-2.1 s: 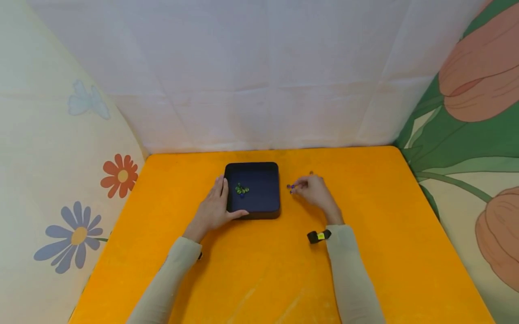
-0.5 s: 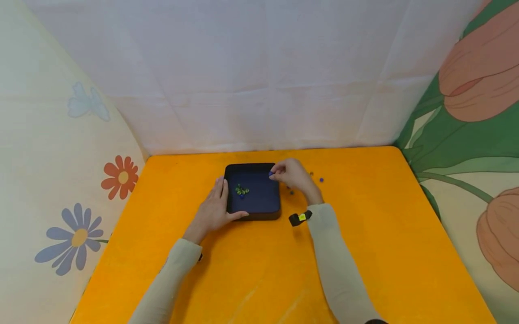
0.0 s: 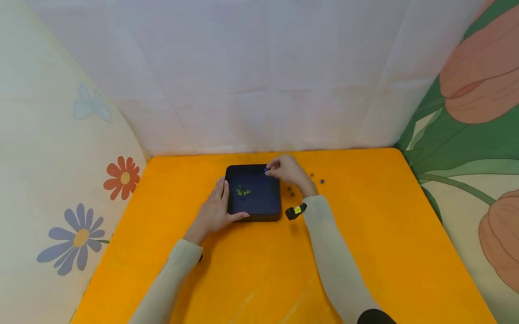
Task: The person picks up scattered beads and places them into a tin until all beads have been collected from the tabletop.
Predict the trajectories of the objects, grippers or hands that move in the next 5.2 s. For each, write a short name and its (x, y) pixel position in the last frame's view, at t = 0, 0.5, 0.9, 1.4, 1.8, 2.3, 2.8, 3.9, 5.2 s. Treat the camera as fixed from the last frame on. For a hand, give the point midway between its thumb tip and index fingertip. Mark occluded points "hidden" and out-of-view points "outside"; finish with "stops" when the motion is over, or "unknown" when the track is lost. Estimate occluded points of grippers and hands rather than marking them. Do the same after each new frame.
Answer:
blue glass bead: (267, 170) (263, 169) (259, 169) (252, 171) (249, 173) hidden hidden hidden hidden
right hand: (257, 172) (254, 170) (249, 171) (243, 173) (240, 176) (239, 176) (242, 172) (266, 170) (303, 190)

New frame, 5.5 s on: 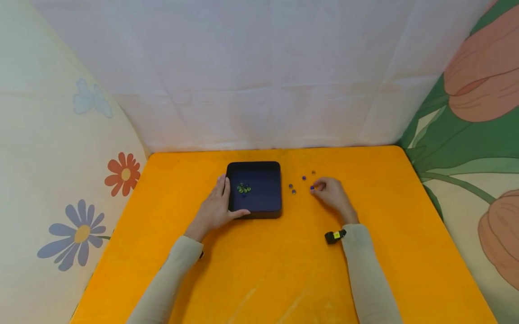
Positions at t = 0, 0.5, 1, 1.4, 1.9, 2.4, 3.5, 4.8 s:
blue glass bead: (312, 188) (312, 188) (312, 188) (311, 186) (306, 182) (299, 178) (276, 168) (257, 165)
right hand: (303, 189) (302, 190) (303, 190) (301, 188) (296, 185) (288, 181) (266, 171) (247, 168)

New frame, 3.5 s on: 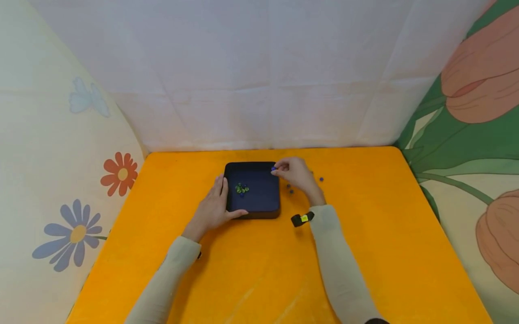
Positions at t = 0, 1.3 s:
blue glass bead: (274, 168) (255, 165)
right hand: (265, 171) (245, 168)

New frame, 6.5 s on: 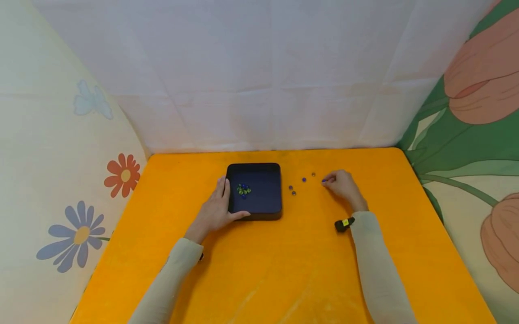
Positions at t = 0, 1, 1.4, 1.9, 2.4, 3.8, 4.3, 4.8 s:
blue glass bead: (324, 181) (322, 178) (317, 176) (311, 174) (303, 171) (275, 163) (265, 163) (258, 165)
right hand: (314, 182) (312, 180) (308, 178) (302, 176) (293, 173) (265, 165) (255, 165) (248, 168)

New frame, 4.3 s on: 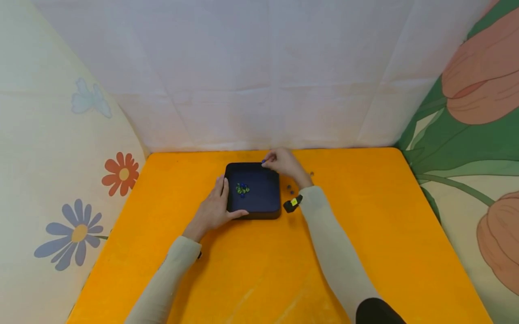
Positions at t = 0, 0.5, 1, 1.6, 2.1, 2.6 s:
blue glass bead: (264, 162) (256, 164) (250, 166) (245, 170) hidden hidden
right hand: (254, 164) (247, 167) (241, 169) (235, 173) (237, 170) (244, 166)

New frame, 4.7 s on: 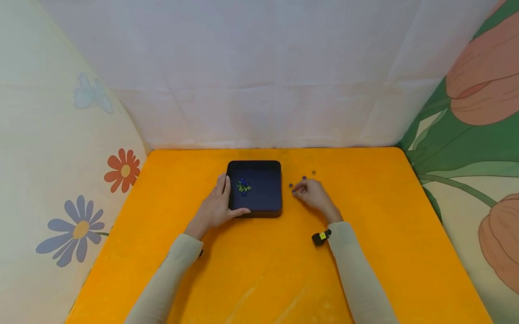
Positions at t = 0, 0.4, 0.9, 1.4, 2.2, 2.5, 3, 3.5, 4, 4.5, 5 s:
clear blue glass bead: (294, 191) (294, 191) (294, 190) (294, 191) (294, 190) (293, 186) (285, 177) (276, 170) (266, 166) (260, 164) (254, 166)
right hand: (284, 193) (285, 193) (284, 194) (284, 194) (285, 192) (284, 187) (275, 179) (265, 173) (256, 169) (250, 166) (245, 168)

